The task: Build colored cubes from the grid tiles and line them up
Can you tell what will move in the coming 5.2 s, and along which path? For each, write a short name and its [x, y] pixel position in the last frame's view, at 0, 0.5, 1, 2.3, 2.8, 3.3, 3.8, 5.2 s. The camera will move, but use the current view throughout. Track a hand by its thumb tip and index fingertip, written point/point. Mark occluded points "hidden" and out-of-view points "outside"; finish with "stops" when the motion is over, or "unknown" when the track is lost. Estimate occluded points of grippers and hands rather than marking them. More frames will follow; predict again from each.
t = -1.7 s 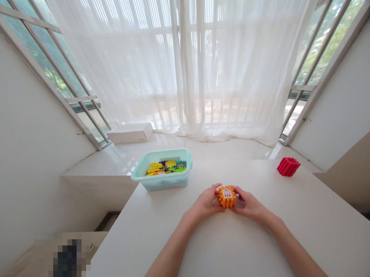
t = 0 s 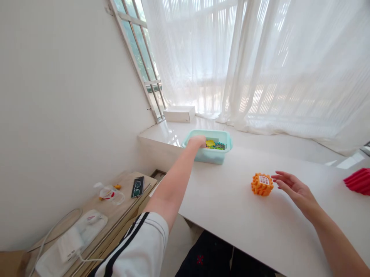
orange tile with white window: hidden hidden [230, 145] [267, 176] [266, 177] [264, 179] stops
right hand: [278, 181]/[276, 173] [277, 179]/[275, 173] [278, 178]/[276, 173] [270, 186]/[272, 172] [271, 186]/[270, 174] [269, 187]/[267, 177] stops

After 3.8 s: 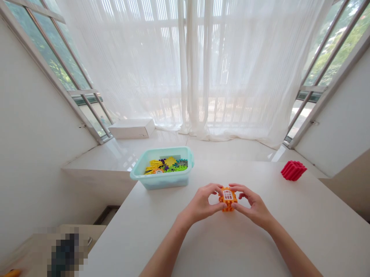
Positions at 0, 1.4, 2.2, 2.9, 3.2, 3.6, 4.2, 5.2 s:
orange tile with white window: hidden hidden hidden hidden hidden hidden [164, 165] [228, 193]
left hand: [226, 207]/[224, 200] [230, 209]/[228, 193] [230, 210]/[227, 187] [230, 212]/[226, 185] [193, 169]/[195, 165] [162, 173]/[159, 171] [163, 170]/[160, 167] [224, 185]/[224, 183]
right hand: [233, 203]/[230, 191] [234, 204]/[230, 192] [234, 205]/[231, 187] [235, 203]/[232, 186] [253, 184]/[240, 181] [256, 180]/[243, 180] [254, 180]/[244, 178] [240, 199]/[239, 194]

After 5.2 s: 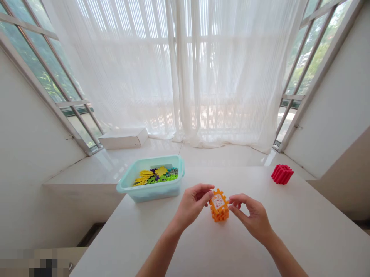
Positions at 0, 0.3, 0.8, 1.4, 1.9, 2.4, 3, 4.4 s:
left hand: [214, 193]/[214, 191] [217, 198]/[215, 199] [221, 212]/[219, 201] [218, 214]/[217, 204] [219, 214]/[217, 204] [219, 215]/[218, 205] [219, 224]/[217, 190] [213, 222]/[215, 197]
right hand: [231, 207]/[229, 202] [226, 216]/[225, 201] [226, 208]/[227, 195] [226, 211]/[223, 198] [226, 211]/[224, 199] [226, 211]/[223, 200] [225, 216]/[223, 194] [228, 219]/[222, 199]

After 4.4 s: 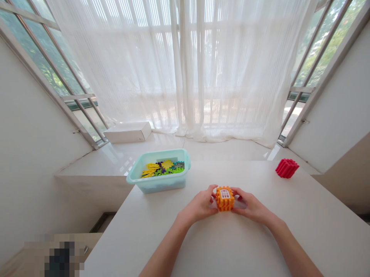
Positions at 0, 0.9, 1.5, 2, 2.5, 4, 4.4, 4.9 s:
left hand: [218, 212]/[220, 189] [220, 210]/[221, 196] [216, 204]/[219, 199] [219, 204]/[221, 200] [219, 205]/[221, 196] [222, 207]/[222, 194] [222, 207]/[223, 195] [221, 211]/[222, 201]
right hand: [232, 209]/[227, 191] [231, 209]/[227, 193] [233, 205]/[228, 197] [233, 205]/[227, 197] [234, 203]/[229, 195] [234, 205]/[230, 198] [234, 206]/[229, 197] [234, 206]/[230, 201]

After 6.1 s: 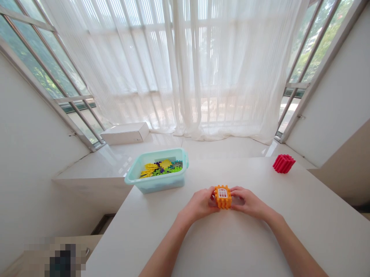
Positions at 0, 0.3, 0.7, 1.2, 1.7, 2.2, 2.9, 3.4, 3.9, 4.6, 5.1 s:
orange grid tile stack: [223, 198] [222, 197] [223, 197] [223, 197] [225, 196] [238, 183] [262, 165] [271, 162] [271, 165] stops
orange tile with white window: [223, 193] [222, 193] [223, 192] [223, 193] [225, 191] [239, 179] [265, 159] [274, 156] stops
left hand: [222, 210]/[219, 197] [222, 210]/[221, 196] [223, 209]/[222, 197] [220, 211]/[221, 193] [224, 208]/[221, 194] [236, 195]/[232, 182] [261, 175]/[256, 160] [268, 172]/[262, 156] [238, 188]/[241, 181] [165, 182]/[170, 179] [175, 186]/[181, 182]
right hand: [230, 207]/[225, 200] [230, 207]/[225, 199] [229, 207]/[224, 200] [229, 207]/[224, 200] [241, 209]/[232, 196] [250, 211]/[251, 216] [245, 209]/[248, 213] [246, 208]/[250, 212] [248, 202]/[255, 211] [248, 204]/[253, 212] [217, 197]/[216, 199]

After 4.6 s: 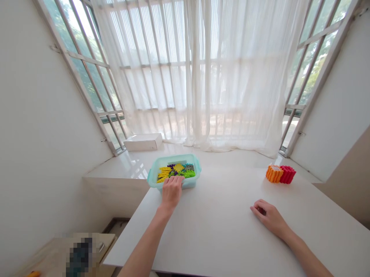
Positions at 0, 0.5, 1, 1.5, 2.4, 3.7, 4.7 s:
mint plastic bin of tiles: [175, 172] [180, 170] [182, 172] [183, 176] stops
bunch of yellow grid tiles: [164, 174] [169, 173] [170, 175] [170, 181] [169, 179] [170, 187] [172, 201]
yellow grid tile: hidden hidden hidden hidden hidden [189, 186] [193, 197]
left hand: [180, 182]/[184, 180] [188, 186]/[193, 183] [194, 189]/[196, 184] [196, 191]/[196, 183] [194, 191]/[186, 175] [186, 189]/[186, 187] [206, 221]/[208, 214]
right hand: [252, 207]/[257, 215] [224, 197]/[223, 200] [209, 189]/[207, 189] [210, 191]/[208, 184] [208, 195]/[206, 183] [210, 193]/[208, 187] [218, 199]/[215, 197]

